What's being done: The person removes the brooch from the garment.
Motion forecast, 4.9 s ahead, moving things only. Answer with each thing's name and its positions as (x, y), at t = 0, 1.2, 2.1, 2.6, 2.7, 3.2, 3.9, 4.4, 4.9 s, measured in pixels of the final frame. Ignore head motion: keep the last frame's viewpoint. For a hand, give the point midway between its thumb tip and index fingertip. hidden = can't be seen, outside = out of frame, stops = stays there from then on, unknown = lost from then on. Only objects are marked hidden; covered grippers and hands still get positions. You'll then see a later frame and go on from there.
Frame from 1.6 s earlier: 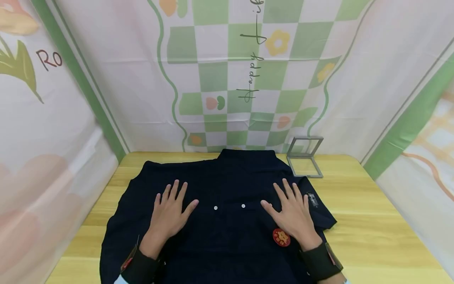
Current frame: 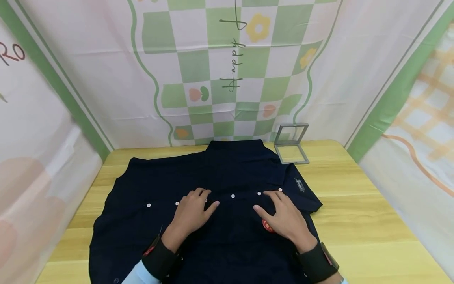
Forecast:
left hand: (222, 198) (254, 209) (271, 218) (274, 221) stops
right hand: (268, 201) (269, 213) (274, 222) (275, 224) stops

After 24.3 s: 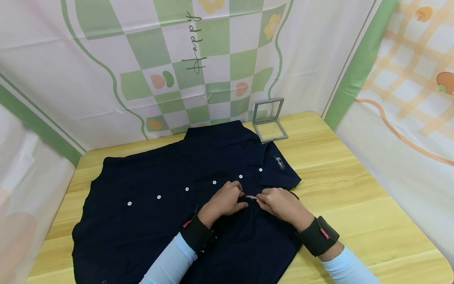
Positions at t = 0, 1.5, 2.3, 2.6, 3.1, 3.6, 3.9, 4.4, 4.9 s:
round red and gold brooch: (251, 197) (261, 196) (260, 193) (245, 188) (202, 194) (184, 202) (186, 198) (184, 179) (181, 174)
left hand: (254, 203) (249, 203) (251, 203) (237, 196) (205, 193) (191, 200) (192, 196) (187, 179) (185, 174)
right hand: (266, 203) (277, 202) (277, 199) (261, 193) (219, 196) (200, 203) (200, 198) (199, 180) (197, 174)

